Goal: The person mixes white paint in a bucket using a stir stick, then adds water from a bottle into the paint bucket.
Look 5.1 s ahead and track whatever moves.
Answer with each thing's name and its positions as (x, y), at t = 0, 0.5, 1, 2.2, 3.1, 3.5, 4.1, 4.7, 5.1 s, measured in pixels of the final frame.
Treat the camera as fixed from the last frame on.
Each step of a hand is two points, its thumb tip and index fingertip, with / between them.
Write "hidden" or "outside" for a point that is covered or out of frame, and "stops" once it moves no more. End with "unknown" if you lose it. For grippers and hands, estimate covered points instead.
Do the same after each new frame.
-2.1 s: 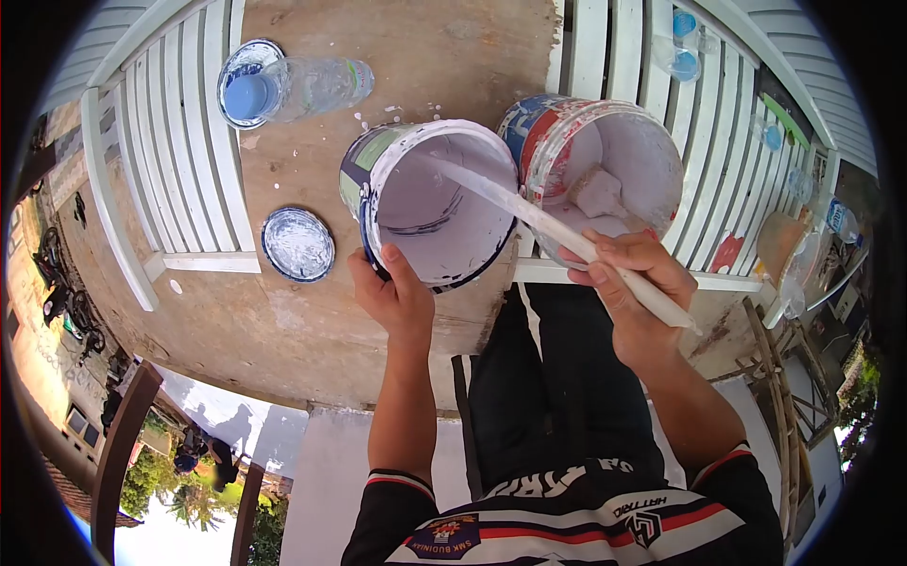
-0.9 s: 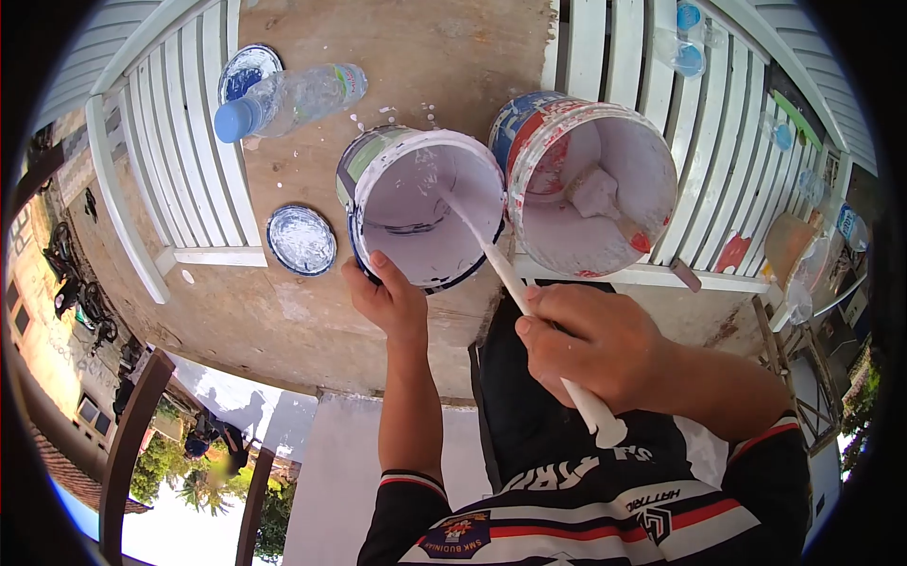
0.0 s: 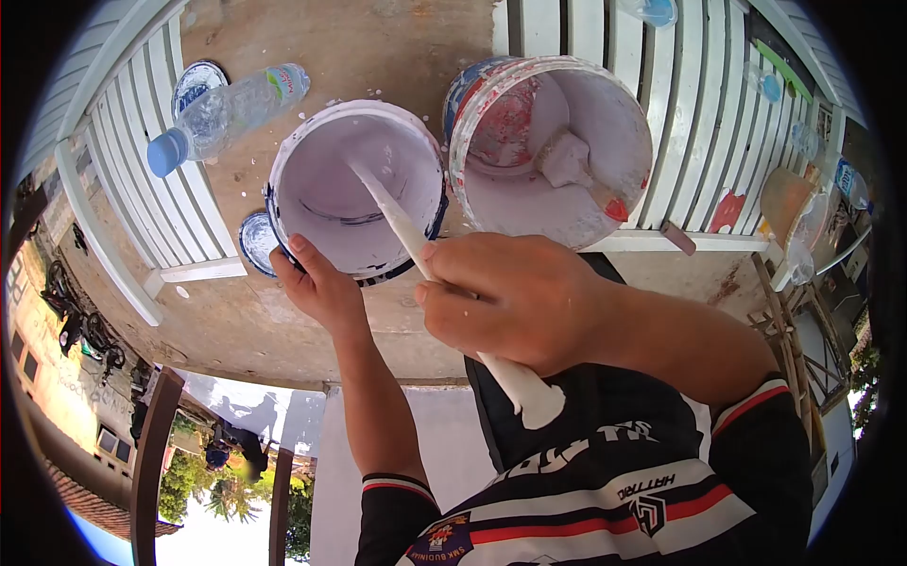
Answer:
white stir stick: (439, 276) (442, 248) (461, 231) (490, 270) (465, 235) (469, 217) (486, 236) (428, 248) (464, 287)
left hand: (287, 235)/(307, 243) (297, 231)/(310, 237) (295, 222)/(310, 233) (293, 227)/(307, 236) (291, 228)/(306, 233) (287, 227)/(301, 222) (287, 223)/(302, 228) (297, 221)/(311, 240) (296, 219)/(309, 232)
right hand: (443, 333)/(445, 314) (445, 318)/(460, 306) (462, 291)/(471, 275) (520, 318)/(505, 303) (443, 248)/(464, 238) (448, 212)/(459, 198) (474, 234)/(492, 226) (425, 302)/(431, 294) (463, 334)/(473, 331)

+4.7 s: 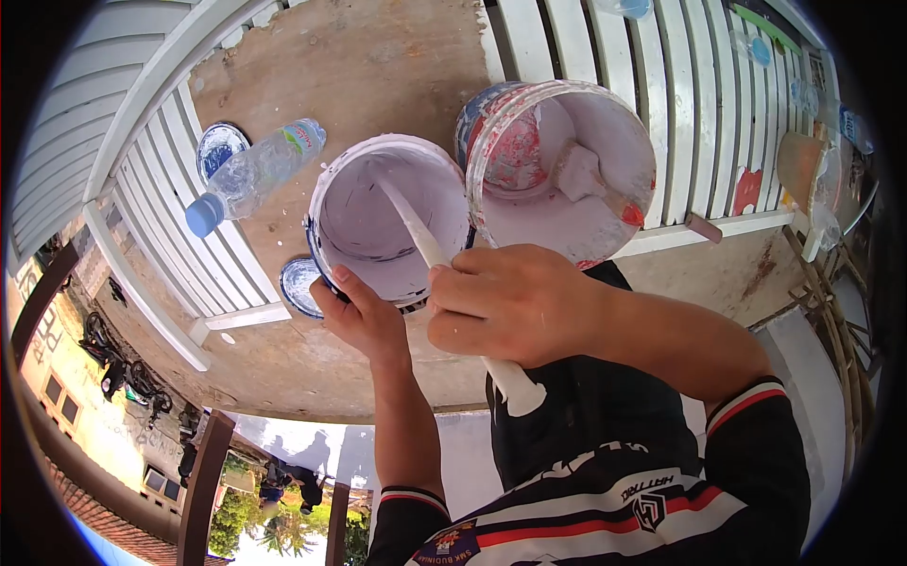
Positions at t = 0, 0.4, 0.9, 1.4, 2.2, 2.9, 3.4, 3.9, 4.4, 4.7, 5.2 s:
small green and navy paint bucket: (390, 221) (389, 222) (388, 222) (390, 226) (387, 228) (369, 259) (375, 283) (366, 337) (456, 329) (475, 316) (532, 339)
white stir stick: (451, 280) (486, 311) (460, 317) (457, 332) (445, 299) (507, 374) (524, 344) (556, 330) (629, 420) (661, 442) (634, 335)
left hand: (333, 267)/(348, 282) (332, 265)/(345, 275) (335, 267)/(348, 274) (338, 271)/(350, 278) (337, 267)/(340, 280) (350, 299)/(343, 313) (338, 330)/(338, 345) (326, 397)/(323, 415) (363, 406)/(361, 436) (390, 399)/(384, 421) (493, 413)/(446, 376)
right hand: (454, 329)/(457, 321) (491, 353)/(497, 349) (487, 371)/(480, 367) (484, 390)/(482, 386) (470, 353)/(456, 345) (535, 424)/(531, 417) (528, 391)/(537, 372) (559, 348)/(556, 311) (586, 433)/(596, 413) (618, 447)/(651, 431) (622, 329)/(609, 320)

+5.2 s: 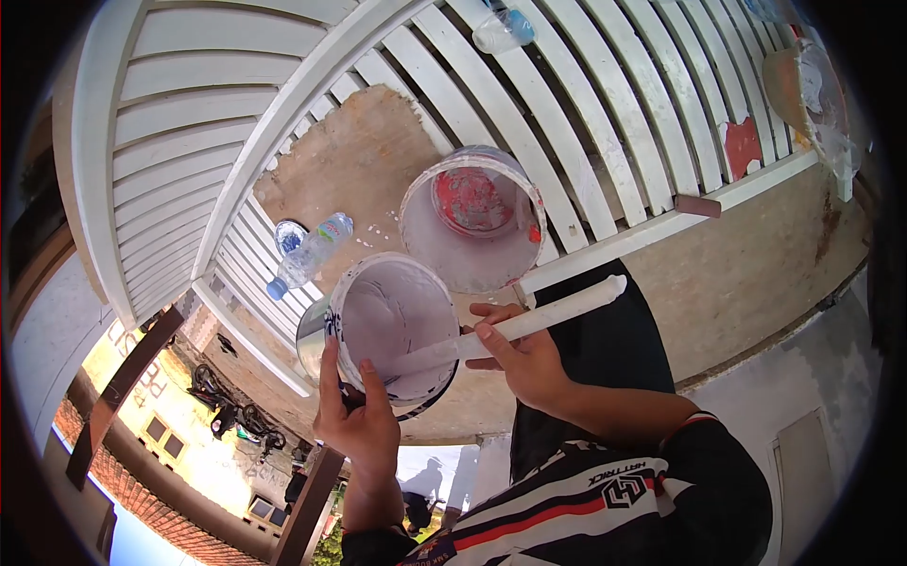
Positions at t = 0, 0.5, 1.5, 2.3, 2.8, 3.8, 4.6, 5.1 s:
small green and navy paint bucket: (380, 334) (413, 299) (421, 281) (419, 285) (423, 277) (431, 267) (428, 280) (424, 285)
white stir stick: (503, 333) (530, 283) (525, 267) (522, 271) (522, 268) (528, 264) (527, 270) (526, 280)
left hand: (361, 364)/(327, 343) (409, 328)/(385, 300) (426, 303)/(405, 272) (439, 296)/(422, 264) (446, 285)/(428, 253) (463, 270)/(446, 238) (461, 281)/(445, 247) (435, 306)/(420, 273)
right hand: (481, 329)/(479, 324) (512, 275)/(505, 286) (507, 260)/(491, 272) (508, 263)/(484, 275) (509, 258)/(484, 268) (516, 254)/(490, 267) (517, 260)/(492, 273) (517, 267)/(495, 279)

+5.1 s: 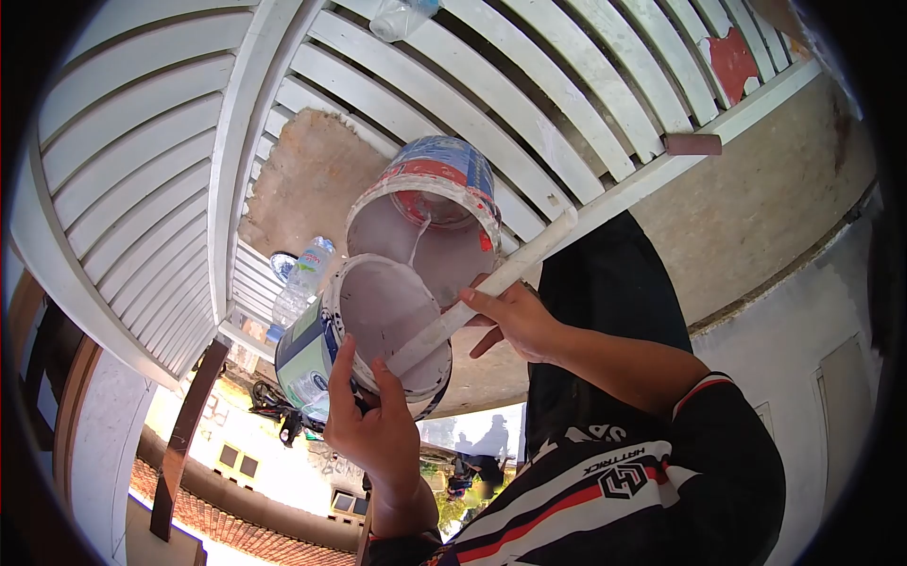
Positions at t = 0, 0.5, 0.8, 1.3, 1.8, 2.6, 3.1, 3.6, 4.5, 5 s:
small green and navy paint bucket: (364, 340) (360, 349) (361, 354) (360, 356) (357, 359) (350, 354) (348, 353) (354, 354) stops
white stir stick: (482, 294) (472, 319) (470, 335) (475, 373) (492, 396) (495, 407) (516, 369) (522, 330) (515, 334) (508, 383)
left hand: (372, 365)/(347, 341) (356, 388)/(309, 366) (340, 395)/(304, 379) (326, 403)/(297, 389) (325, 404)/(297, 391) (325, 392)/(296, 384) (321, 396)/(292, 384) (322, 402)/(293, 390) (316, 410)/(288, 402) (322, 410)/(294, 403)
right hand: (465, 288)/(453, 296) (462, 312)/(454, 321) (456, 337)/(445, 338) (460, 390)/(446, 370) (545, 466)/(544, 424) (501, 448)/(501, 432) (526, 416)/(515, 391) (561, 392)/(548, 341) (507, 360)/(496, 337) (503, 410)/(493, 391)

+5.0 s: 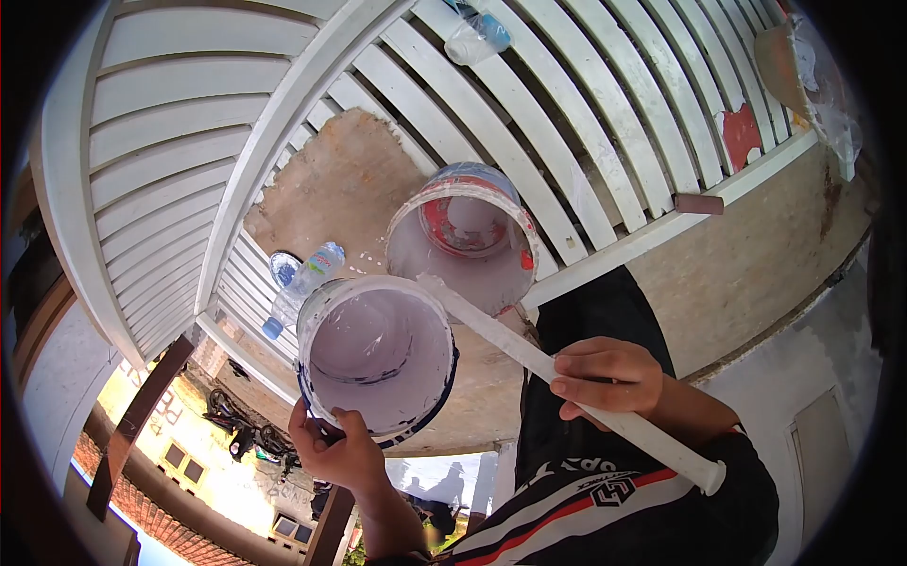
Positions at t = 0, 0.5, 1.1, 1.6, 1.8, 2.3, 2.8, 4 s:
small green and navy paint bucket: (377, 359) (368, 370) (359, 374) (378, 387) (393, 376) (398, 344) stops
white stir stick: (567, 379) (565, 296) (574, 285) (454, 442) (439, 423) (415, 387) (410, 386) (419, 382)
left hand: (333, 410)/(301, 398) (328, 417)/(298, 406) (330, 419)/(302, 407) (367, 420)/(345, 413) (384, 407)/(364, 402) (395, 378)/(380, 370) (387, 373)/(379, 369) (270, 323)/(257, 325)
right hand: (554, 410)/(556, 384) (548, 303)/(551, 279) (570, 290)/(572, 272) (446, 459)/(430, 448) (422, 432)/(398, 425) (418, 409)/(398, 396) (414, 406)/(401, 392) (508, 375)/(479, 348)

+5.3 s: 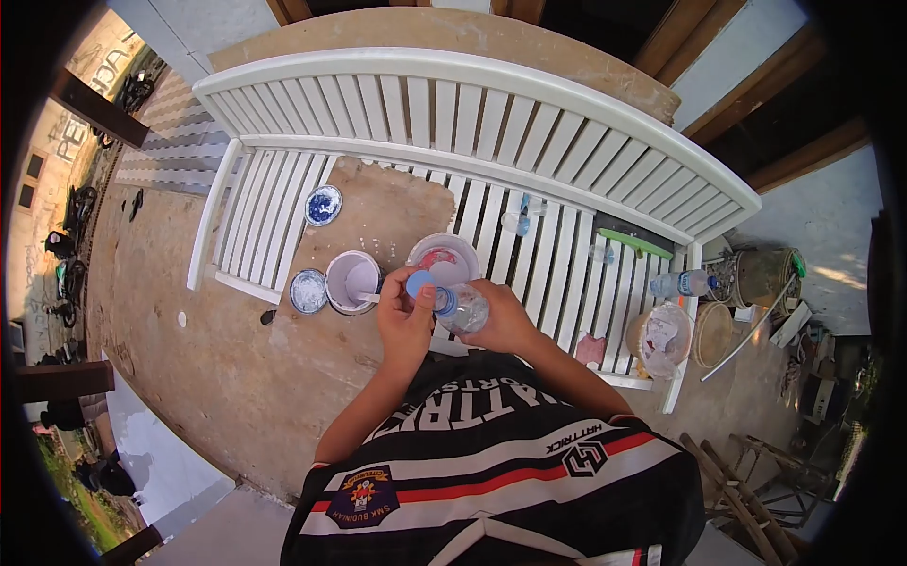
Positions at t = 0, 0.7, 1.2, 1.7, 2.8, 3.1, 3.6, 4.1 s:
clear plastic water bottle: (463, 307) (499, 320) (492, 312) (488, 307) stops
blue bottle cap: (419, 284) (425, 316) (419, 328) (416, 331) (421, 327) (423, 325) (423, 319) (428, 301)
left hand: (426, 283)/(421, 272) (428, 309)/(424, 312) (423, 323)/(417, 323) (418, 326)/(414, 327) (425, 321)/(421, 322) (425, 320)/(421, 320) (426, 314)/(422, 313) (433, 298)/(426, 295)
right hand: (461, 331)/(464, 290) (483, 321)/(496, 302) (478, 312)/(489, 293) (475, 309)/(487, 292) (478, 308)/(491, 291) (478, 308)/(492, 292) (478, 307)/(491, 292) (475, 306)/(485, 288)

